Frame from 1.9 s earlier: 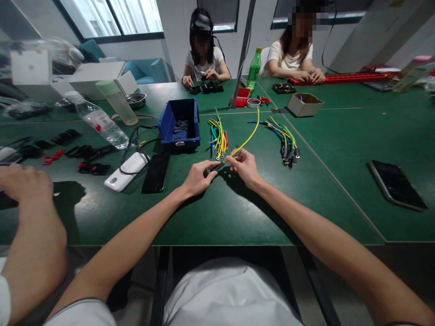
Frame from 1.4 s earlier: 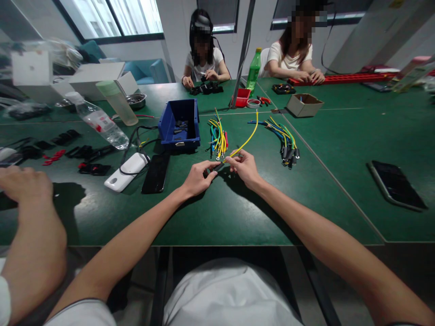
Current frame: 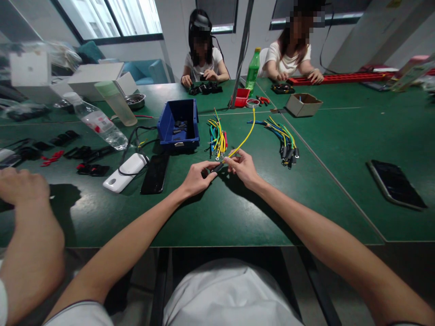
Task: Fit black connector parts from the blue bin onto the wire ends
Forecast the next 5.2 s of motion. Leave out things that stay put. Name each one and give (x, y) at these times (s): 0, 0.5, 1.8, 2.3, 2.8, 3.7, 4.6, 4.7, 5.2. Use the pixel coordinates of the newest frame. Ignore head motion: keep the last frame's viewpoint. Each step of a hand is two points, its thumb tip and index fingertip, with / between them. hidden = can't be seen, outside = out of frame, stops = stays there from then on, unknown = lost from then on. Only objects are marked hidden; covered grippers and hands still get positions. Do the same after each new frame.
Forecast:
yellow wire with ring terminal: (248, 136) (246, 133) (242, 130) (243, 127) (248, 125) (260, 115) (274, 116) (274, 116) (284, 118)
black connector sleeve: (219, 168) (219, 169) (220, 169) (221, 169) (230, 165) (248, 157) (268, 153) (269, 153) (280, 153)
left hand: (217, 174)/(220, 165) (218, 172)/(218, 169) (219, 170)/(216, 167) (218, 171)/(222, 168) (206, 161)/(209, 155) (214, 155)/(215, 144) (210, 153)/(213, 147) (210, 153)/(213, 147) (209, 153)/(209, 146)
right hand: (224, 159)/(229, 156) (222, 162)/(225, 158) (222, 166)/(220, 155) (224, 164)/(224, 148) (231, 162)/(234, 144) (248, 154)/(249, 137) (269, 150)/(268, 136) (271, 150)/(269, 137) (281, 149)/(281, 139)

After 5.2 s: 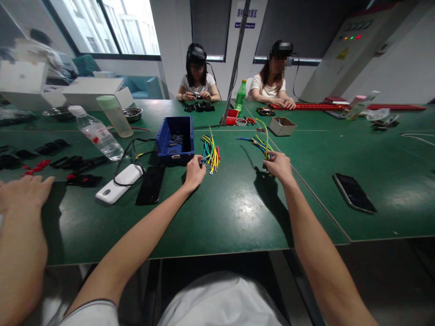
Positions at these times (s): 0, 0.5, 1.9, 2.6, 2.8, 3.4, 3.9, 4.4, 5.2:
yellow wire with ring terminal: (267, 138) (269, 143) (268, 147) stops
blue wire with ring terminal: (205, 158) (204, 159) (206, 157) (204, 157) (205, 156) (199, 152) (197, 150) (196, 150) (202, 151)
left hand: (204, 165)/(204, 159) (202, 165)/(203, 158) (202, 162)/(205, 161) (200, 160)/(204, 158) (200, 160)/(204, 158) (195, 154)/(196, 152) (191, 151)/(191, 149) (188, 149)/(187, 147) (197, 154)/(197, 154)
right hand: (266, 163)/(266, 154) (270, 164)/(272, 156) (275, 169)/(272, 159) (272, 164)/(272, 161) (270, 157)/(271, 156) (262, 153)/(261, 154) (251, 159)/(250, 159) (246, 162)/(245, 162) (243, 162)/(242, 162)

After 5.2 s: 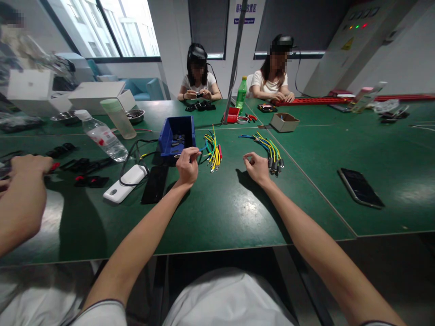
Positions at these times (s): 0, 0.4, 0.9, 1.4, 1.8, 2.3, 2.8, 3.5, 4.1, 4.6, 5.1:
blue wire with ring terminal: (203, 149) (221, 148) (235, 159) (234, 161) (239, 162) (248, 158) stops
left hand: (199, 153)/(198, 152) (214, 167)/(218, 166) (229, 180)/(235, 180) (228, 177)/(233, 179) (216, 155)/(220, 147) (181, 127)/(181, 126) (187, 134)/(184, 131) (180, 141)/(180, 136) unknown
right hand: (245, 159)/(244, 159) (236, 159)/(230, 161) (232, 164)/(231, 167) (230, 165)/(233, 170) (237, 160)/(238, 160) (242, 158)/(244, 158) (241, 158)/(242, 157) stops

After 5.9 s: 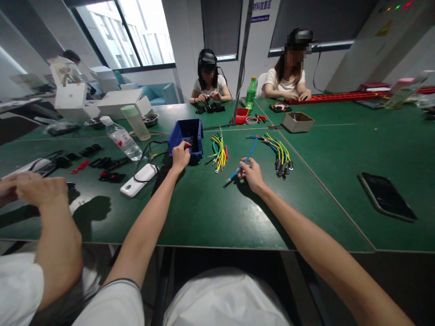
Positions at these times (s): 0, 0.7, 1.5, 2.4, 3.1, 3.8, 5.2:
blue wire with ring terminal: (247, 160) (248, 158) (245, 159) (250, 159) (253, 160) (255, 158) (248, 157)
black connector sleeve: (188, 146) (186, 146) (182, 153) (186, 155) (191, 157) (197, 160) (211, 167)
left hand: (188, 148)/(191, 146) (186, 148)/(186, 146) (184, 155)/(185, 153) (189, 157)/(189, 154) (193, 160)/(193, 157) (199, 163)/(201, 160) (212, 168)/(216, 165)

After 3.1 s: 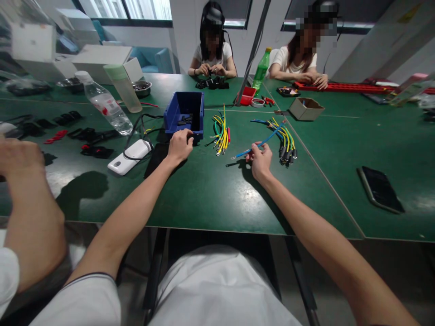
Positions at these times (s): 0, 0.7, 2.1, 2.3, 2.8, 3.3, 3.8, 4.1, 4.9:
black connector sleeve: (191, 136) (198, 139) (215, 149) (215, 150) (215, 151) (215, 153) stops
left hand: (193, 139)/(193, 136) (201, 143)/(202, 140) (216, 150)/(220, 147) (215, 150)/(220, 148) (216, 152)/(219, 152) (218, 156)/(221, 154) stops

